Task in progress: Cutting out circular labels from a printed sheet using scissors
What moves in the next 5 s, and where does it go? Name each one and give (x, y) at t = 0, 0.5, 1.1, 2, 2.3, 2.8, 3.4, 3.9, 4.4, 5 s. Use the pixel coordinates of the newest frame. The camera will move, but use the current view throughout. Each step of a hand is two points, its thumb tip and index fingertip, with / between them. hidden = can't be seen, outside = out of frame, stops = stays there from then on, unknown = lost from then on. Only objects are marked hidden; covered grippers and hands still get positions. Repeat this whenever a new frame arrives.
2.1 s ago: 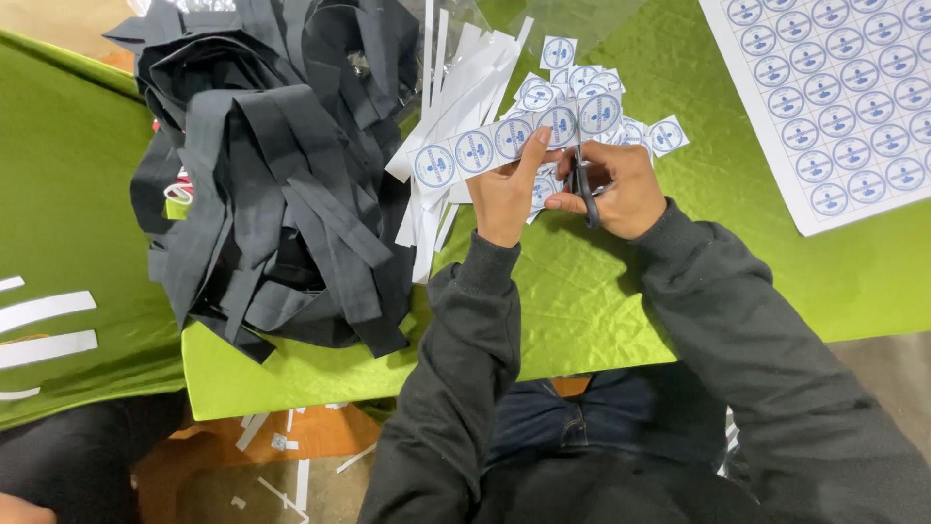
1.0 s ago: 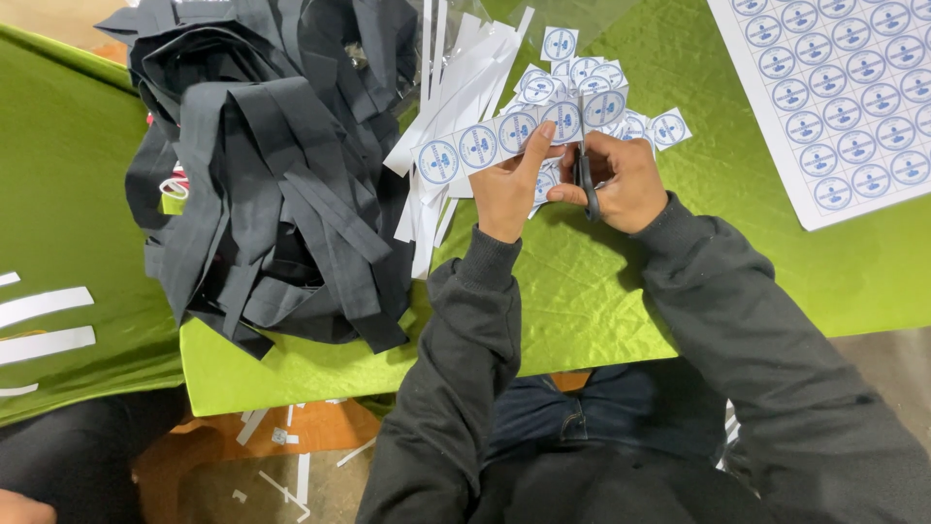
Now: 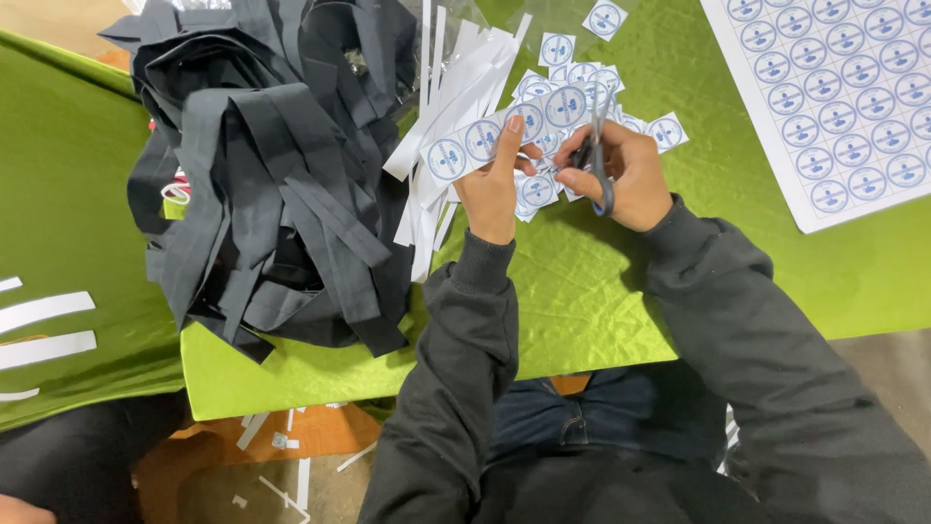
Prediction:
black-handled scissors: (596, 151) (572, 177) (576, 175) (577, 173) (576, 171) (576, 170) (580, 169) (571, 178) (574, 175) (603, 148)
paper strip of blue circular labels: (505, 131) (527, 138) (528, 140) (531, 142) (530, 140) (527, 141) (508, 143) stops
left hand: (519, 120)/(527, 124) (545, 129)/(532, 120) (554, 152)/(524, 125) (553, 143)/(520, 116) (559, 139)/(539, 125) (556, 138)/(538, 129) (553, 133)/(526, 107) (538, 135)/(525, 111) (544, 134)/(532, 108) (546, 132)/(541, 119)
right hand: (557, 173)/(568, 146) (542, 208)/(550, 164) (545, 201)/(551, 157) (546, 204)/(557, 175) (544, 205)/(561, 182) (544, 203)/(565, 185) (544, 201)/(564, 185) (543, 222)/(554, 195) (544, 222)/(552, 194) (563, 176)/(575, 159)

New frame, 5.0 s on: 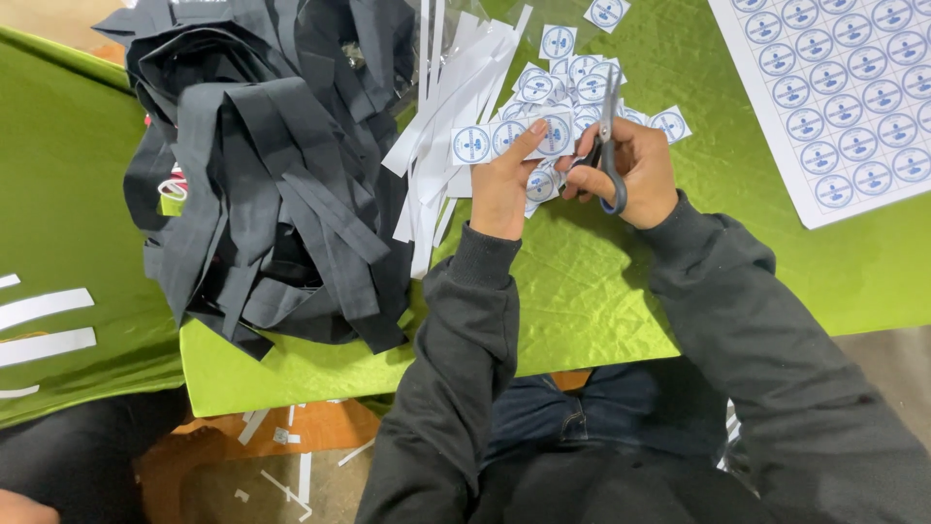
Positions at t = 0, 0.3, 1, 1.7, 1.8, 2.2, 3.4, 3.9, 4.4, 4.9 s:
black-handled scissors: (605, 143) (633, 123) (643, 123) (575, 173) (575, 174) (579, 172) (577, 169) (577, 169) stops
paper strip of blue circular labels: (511, 138) (526, 141) (540, 140) (538, 118) (544, 124) (552, 130) (547, 131) (546, 132) (546, 133) (525, 140)
left hand: (547, 126)/(542, 112) (559, 132)/(541, 108) (548, 125)/(563, 146) (536, 121)/(526, 101) (545, 124)/(537, 100) (553, 133)/(547, 100) (544, 135)/(538, 101) stops
right hand: (565, 171)/(577, 153) (589, 140)/(609, 124) (597, 141)/(620, 124) (542, 199)/(546, 154) (544, 201)/(547, 157) (547, 203)/(551, 167) (548, 207)/(564, 185) (548, 209)/(565, 186) (547, 205)/(562, 185) (550, 201)/(568, 184)

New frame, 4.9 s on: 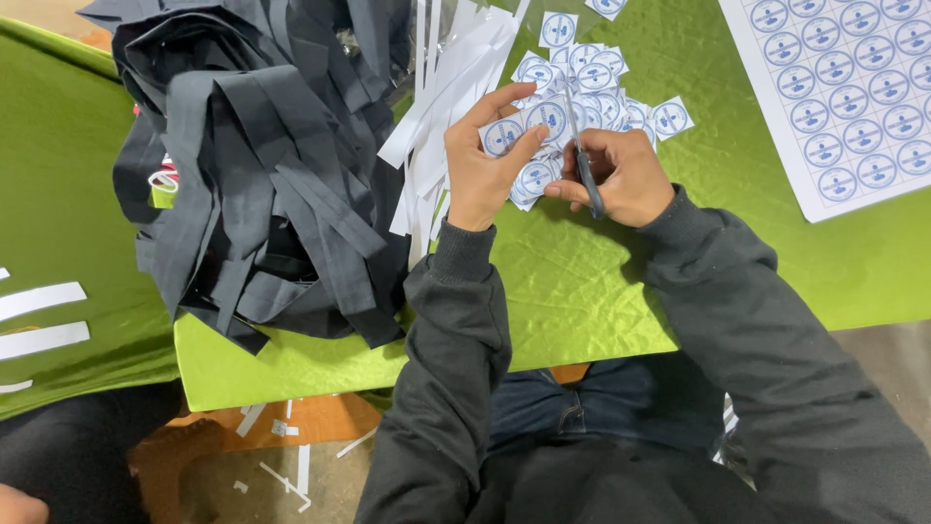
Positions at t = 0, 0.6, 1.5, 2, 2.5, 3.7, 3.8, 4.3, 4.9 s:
black-handled scissors: (580, 153) (616, 125) (571, 168) stops
paper strip of blue circular labels: (524, 130) (547, 104) (563, 118) (564, 117) (563, 116) (540, 120) (540, 119) (542, 126) (539, 129)
left hand: (543, 124)/(535, 90) (533, 113)/(532, 116) (539, 124)/(538, 129) (541, 126)/(540, 133) (541, 123)/(541, 131) (556, 116)/(560, 114) (549, 123)/(550, 124) stops
right hand: (549, 192)/(568, 175) (574, 152)/(587, 117) (544, 197)/(550, 161) (542, 198)/(554, 170) (540, 200)/(559, 176) (540, 205)/(553, 183) (539, 210)/(552, 184) (543, 215)/(552, 187) (544, 216)/(554, 189)

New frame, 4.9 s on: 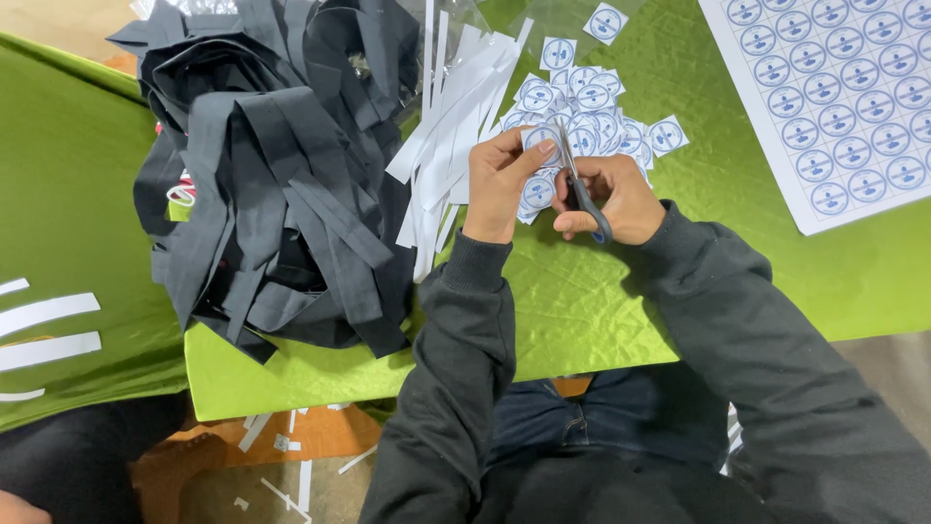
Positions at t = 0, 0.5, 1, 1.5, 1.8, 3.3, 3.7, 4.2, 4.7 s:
black-handled scissors: (575, 183) (578, 182) (635, 135) (635, 131) (637, 128) (623, 146) (719, 105) (658, 123) (619, 135)
left hand: (556, 142)/(553, 146) (555, 143)/(552, 149) (554, 144)/(554, 142) (565, 147)/(562, 145) (559, 144)/(558, 140) (537, 131)/(552, 137) (546, 144)/(546, 129) (540, 147)/(537, 124) (575, 166)/(574, 138)
right hand: (547, 227)/(557, 201) (554, 231)/(562, 205) (609, 163)/(606, 148) (588, 146)/(608, 137) (589, 143)/(608, 135) (613, 136)/(611, 134) (681, 85)/(711, 75) (629, 115)/(654, 84) (597, 148)/(613, 103)

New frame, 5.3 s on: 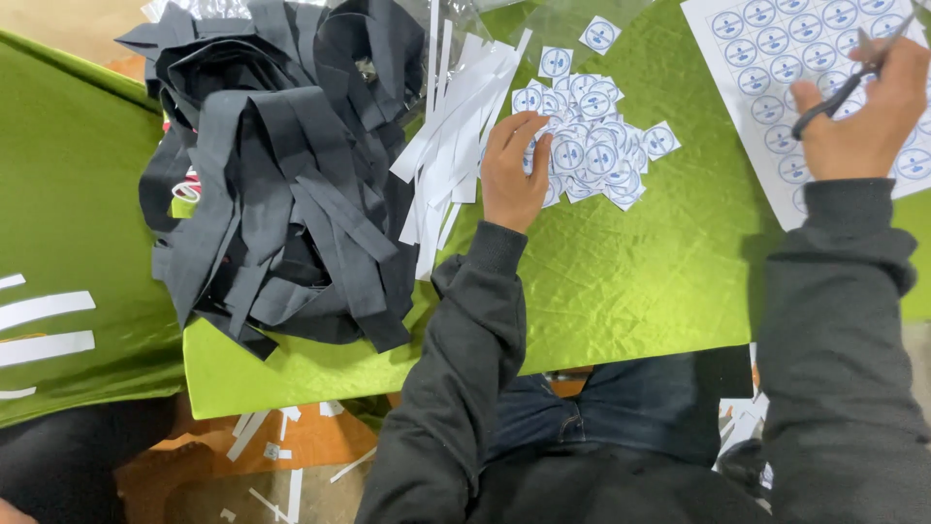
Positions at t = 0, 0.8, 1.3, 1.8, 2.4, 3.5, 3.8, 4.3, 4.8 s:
black-handled scissors: (858, 79) (927, 104) outside (873, 113) (738, 112) (714, 102) (707, 108) (703, 123) (731, 88)
printed sheet of blue circular labels: (809, 96) (814, 99) (828, 100) (811, 104) (597, 98) (572, 95) (576, 85) (581, 85) (623, 64)
left hand: (545, 136)/(546, 118) (541, 146)/(546, 130) (544, 147)/(548, 132) (578, 155)/(579, 131) (522, 140)/(513, 117) (470, 120)/(463, 165) (484, 125)/(485, 118) (491, 123)/(485, 143) (405, 145)/(501, 114)
right hand: (797, 79)/(855, 56) (888, 109)/(930, 97) (894, 122)/outside (914, 95)/(897, 15) (679, 129)/(707, 88) (657, 129)/(682, 101) (652, 130)/(667, 94) (651, 140)/(657, 98) (671, 83)/(705, 40)

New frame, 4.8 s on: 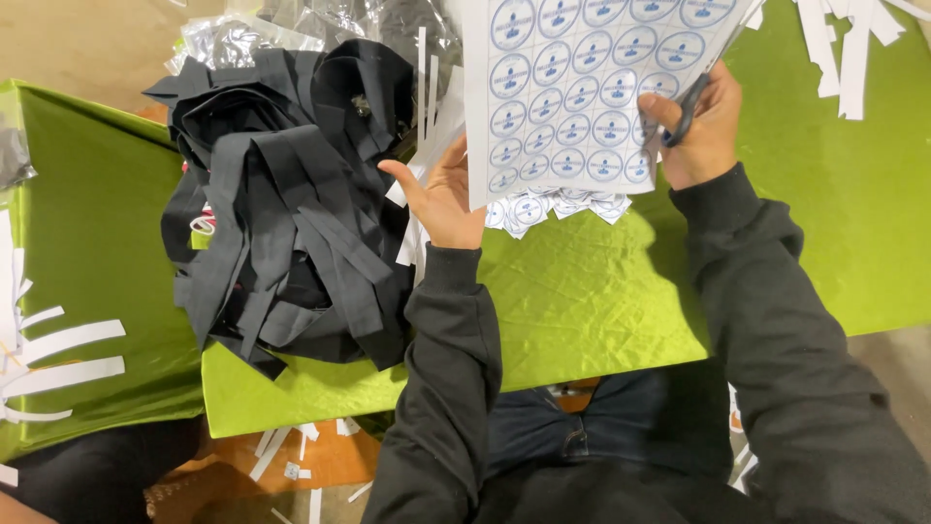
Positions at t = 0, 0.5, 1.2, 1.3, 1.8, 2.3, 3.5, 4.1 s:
black-handled scissors: (694, 96) (670, 84) (565, 191) (566, 191) (572, 186) stops
printed sheet of blue circular labels: (585, 80) (555, 87) (399, 76) (401, 75) (414, 81) (419, 82) stops
left hand: (387, 167)/(476, 133) (575, 192)/(571, 173) (476, 145)/(487, 127) (478, 144)/(486, 125) (492, 155)/(497, 140) (494, 158)/(498, 142) (497, 159)/(497, 143) (497, 155)/(493, 134)
right hand: (637, 95)/(664, 53) (614, 99)/(634, 52) (539, 226)/(528, 185) (538, 227)/(529, 188) (540, 215)/(538, 179) (538, 213)/(541, 180) (535, 211)/(554, 194) (538, 211)/(548, 190)

